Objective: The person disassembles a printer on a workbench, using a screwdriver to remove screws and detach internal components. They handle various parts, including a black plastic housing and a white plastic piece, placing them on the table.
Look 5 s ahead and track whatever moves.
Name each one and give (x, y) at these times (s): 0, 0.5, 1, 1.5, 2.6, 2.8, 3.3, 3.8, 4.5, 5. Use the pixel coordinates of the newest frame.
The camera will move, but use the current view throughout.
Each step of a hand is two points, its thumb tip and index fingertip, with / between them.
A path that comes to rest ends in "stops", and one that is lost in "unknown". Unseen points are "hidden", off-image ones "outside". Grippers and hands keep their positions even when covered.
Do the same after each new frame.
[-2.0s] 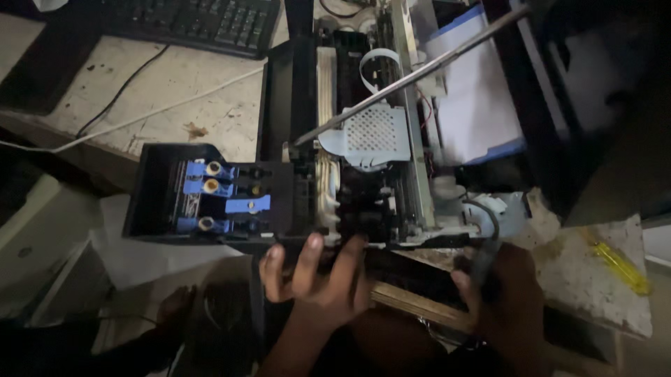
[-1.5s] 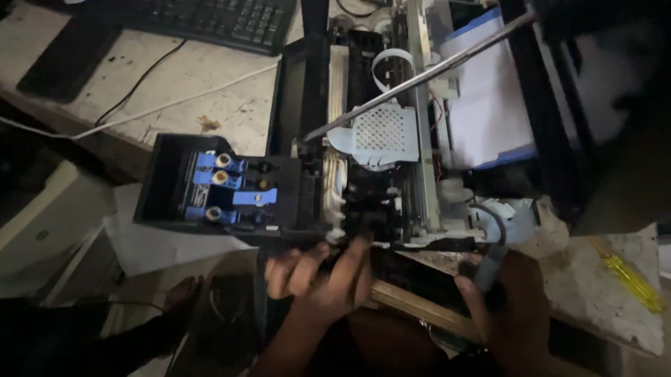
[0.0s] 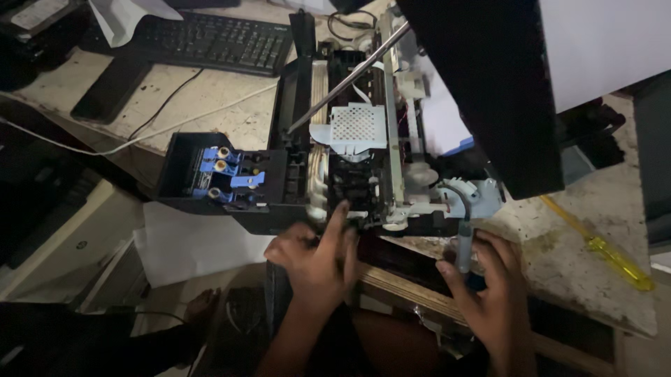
left hand: (350, 236)/(339, 213) (356, 240)/(350, 214) (350, 230)/(348, 213) (351, 235)/(351, 212) (296, 217)/(261, 185) stops
right hand: (441, 264)/(459, 248) (441, 260)/(457, 242) (442, 260)/(458, 243) (439, 261)/(458, 240) (560, 169)/(589, 137) (528, 151)/(538, 142) (515, 155)/(533, 160) (503, 164)/(524, 158) stops

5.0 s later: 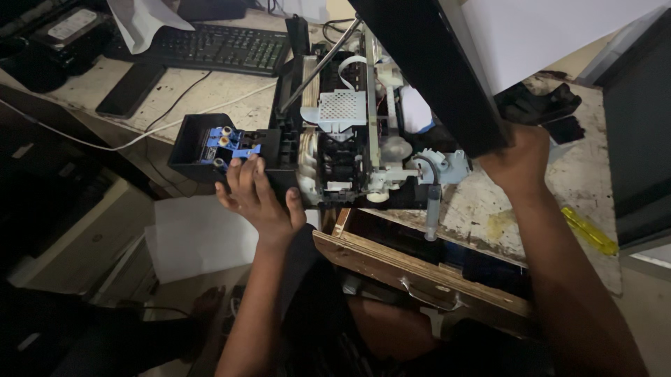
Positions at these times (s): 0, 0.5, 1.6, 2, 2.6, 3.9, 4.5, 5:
translucent plastic syringe: (432, 214) (432, 214) (432, 214) (432, 214) (432, 214) (432, 214) (445, 199) (443, 199)
right hand: (471, 135)/(483, 130) (467, 139)/(483, 136) (467, 144)/(480, 133) (462, 138)/(475, 122) (465, 136)/(481, 134) (426, 256)/(425, 214) (430, 239)/(431, 224) (429, 233)/(431, 226)

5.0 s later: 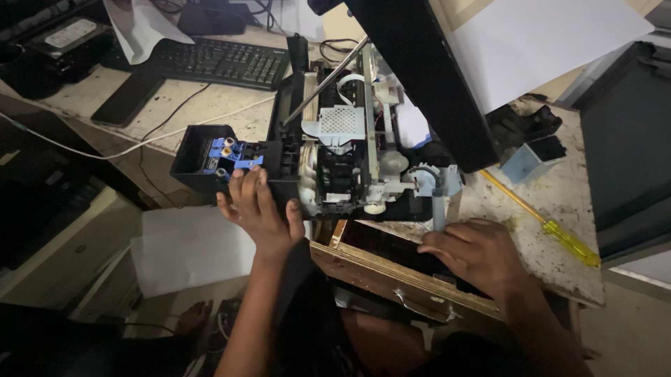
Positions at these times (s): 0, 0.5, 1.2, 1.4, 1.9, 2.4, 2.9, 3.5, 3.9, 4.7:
right hand: (424, 248)/(426, 240) (423, 252)/(422, 231) (439, 237)/(428, 232) (427, 248)/(422, 226) (434, 246)/(425, 233) (423, 260)/(417, 224) (439, 245)/(427, 232) (428, 253)/(426, 236) (434, 244)/(428, 231) (429, 251)/(433, 233)

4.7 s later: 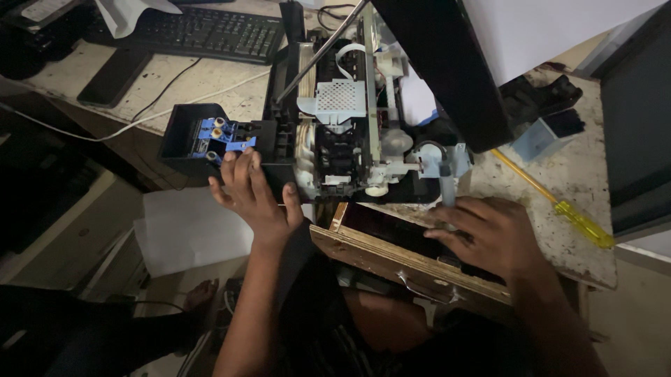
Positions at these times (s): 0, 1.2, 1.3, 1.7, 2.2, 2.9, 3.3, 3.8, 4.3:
translucent plastic syringe: (448, 190) (449, 189) (450, 189) (450, 188) (453, 188) (456, 186) (455, 188) (455, 186) (466, 184)
right hand: (432, 234)/(437, 216) (437, 234)/(438, 219) (436, 234)/(438, 219) (435, 231)/(439, 223) (440, 228)/(441, 222) (439, 228)/(443, 219) (436, 233)/(444, 219) (434, 236)/(445, 217) (459, 198)/(471, 163)

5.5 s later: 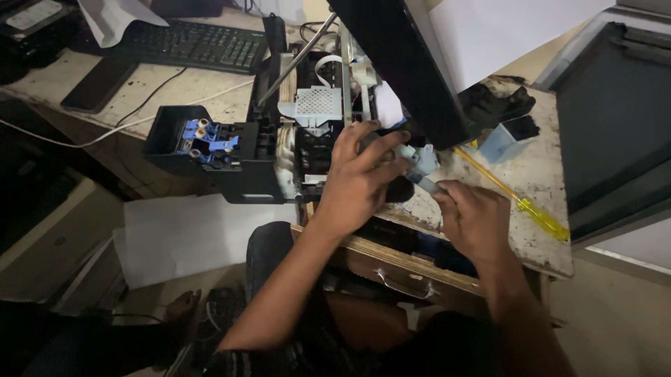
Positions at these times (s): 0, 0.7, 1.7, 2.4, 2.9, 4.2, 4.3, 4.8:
translucent plastic syringe: (434, 190) (451, 191) (496, 120) (499, 122) (499, 121) (490, 129) stops
left hand: (392, 174)/(408, 163) (394, 178)/(411, 162) (269, 180)/(259, 155) (272, 186)/(261, 158) (209, 150)/(146, 127) (294, 164)/(279, 153) stops
right hand: (435, 193)/(440, 186) (447, 193)/(456, 186) (478, 133)/(489, 109) (482, 132)/(484, 114) (483, 132)/(482, 113) (474, 152)/(478, 123) (471, 150)/(479, 123) (465, 149)/(478, 121)

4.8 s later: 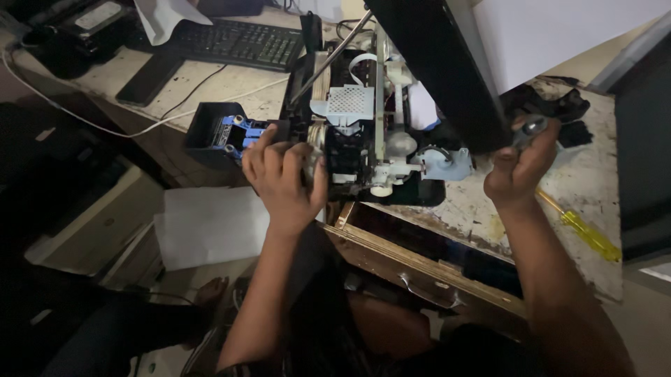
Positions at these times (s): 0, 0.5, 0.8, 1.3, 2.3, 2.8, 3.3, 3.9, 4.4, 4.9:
translucent plastic syringe: (526, 133) (528, 132) (528, 133) (528, 134) (530, 134) (529, 134) (528, 134) (556, 154) (505, 180) (475, 190)
right hand: (502, 153)/(519, 125) (505, 154)/(519, 127) (506, 154)/(520, 127) (506, 155)/(519, 129) (509, 153)/(517, 128) (506, 154)/(516, 127) (508, 154)/(518, 128) (572, 143)/(560, 139) (484, 186)/(498, 183) (464, 207)/(480, 183)

